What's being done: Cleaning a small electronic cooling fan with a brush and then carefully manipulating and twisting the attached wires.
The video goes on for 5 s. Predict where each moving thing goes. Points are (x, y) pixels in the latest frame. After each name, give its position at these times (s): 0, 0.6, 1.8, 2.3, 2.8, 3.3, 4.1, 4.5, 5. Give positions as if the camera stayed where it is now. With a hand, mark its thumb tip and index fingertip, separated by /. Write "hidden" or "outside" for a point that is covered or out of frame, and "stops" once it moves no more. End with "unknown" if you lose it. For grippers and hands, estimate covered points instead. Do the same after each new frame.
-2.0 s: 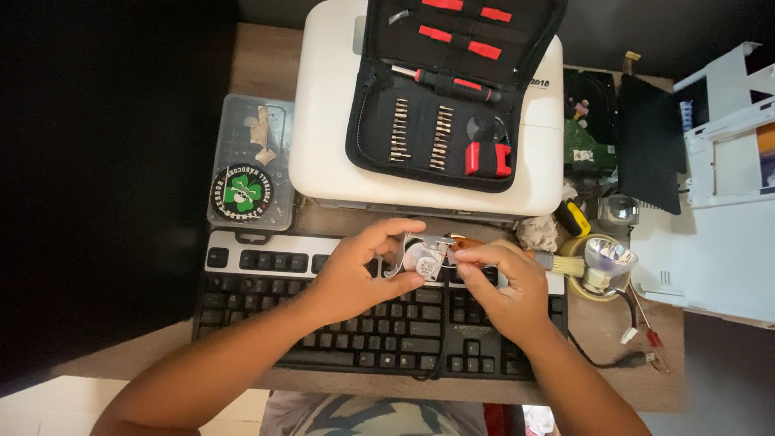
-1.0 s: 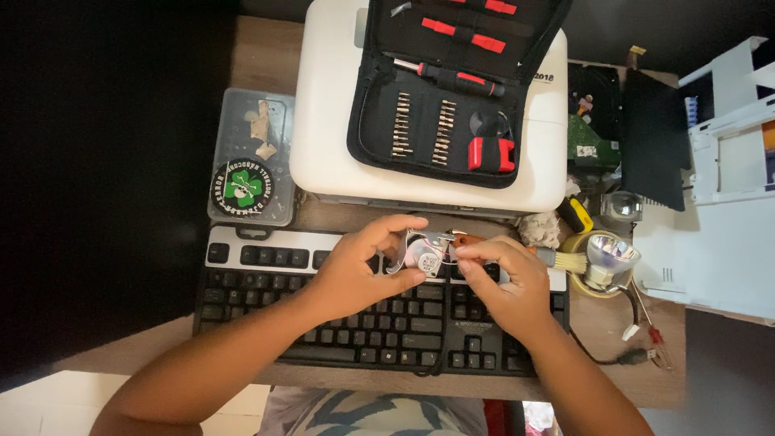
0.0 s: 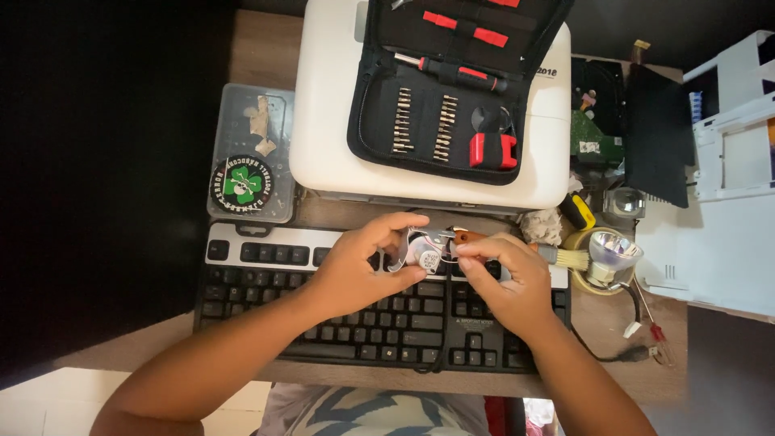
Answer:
right hand: (464, 254)/(458, 250) (461, 255)/(458, 250) (452, 273)/(460, 247) (457, 261)/(463, 247) (453, 270)/(487, 211) (462, 257)/(482, 226) (457, 270)/(447, 273) (456, 266)/(455, 255) (468, 257)/(470, 250)

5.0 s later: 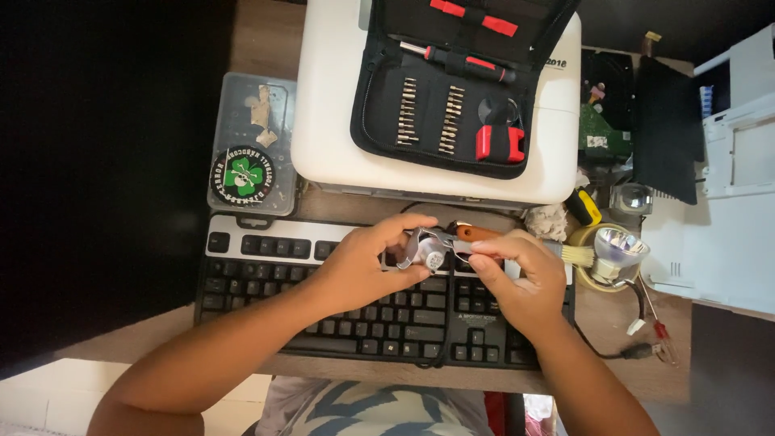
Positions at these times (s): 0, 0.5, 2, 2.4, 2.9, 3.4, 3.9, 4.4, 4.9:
left hand: (422, 275)/(430, 225) (422, 276)/(429, 224) (436, 290)/(439, 281) (434, 280)/(428, 279) stops
right hand: (472, 252)/(474, 245) (481, 252)/(497, 231) (437, 282)/(440, 272) (445, 279)/(443, 265) (443, 274)/(436, 267) (441, 272)/(434, 266) (440, 270)/(435, 266) (442, 270)/(436, 265) (438, 275)/(438, 268)

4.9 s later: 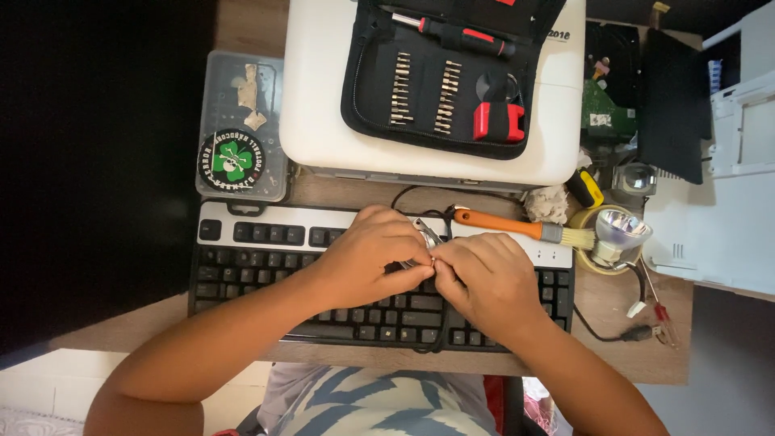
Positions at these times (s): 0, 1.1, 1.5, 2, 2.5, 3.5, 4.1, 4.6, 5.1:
small metal-framed fan with attached wires: (420, 241) (418, 244) (422, 241) (421, 242) (420, 243) (422, 244) (407, 269) stops

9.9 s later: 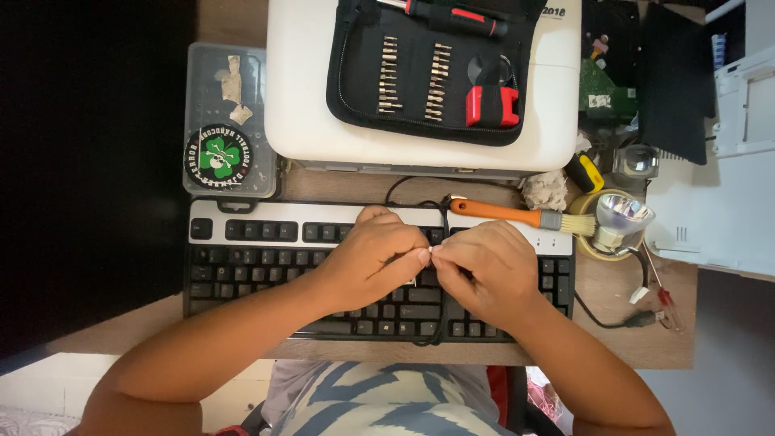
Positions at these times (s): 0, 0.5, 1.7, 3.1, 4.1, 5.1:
left hand: (426, 250)/(411, 271) (423, 243)/(425, 257) (424, 245)/(426, 259) (429, 247)/(427, 246) (422, 239)/(415, 250) (423, 242)/(419, 248)

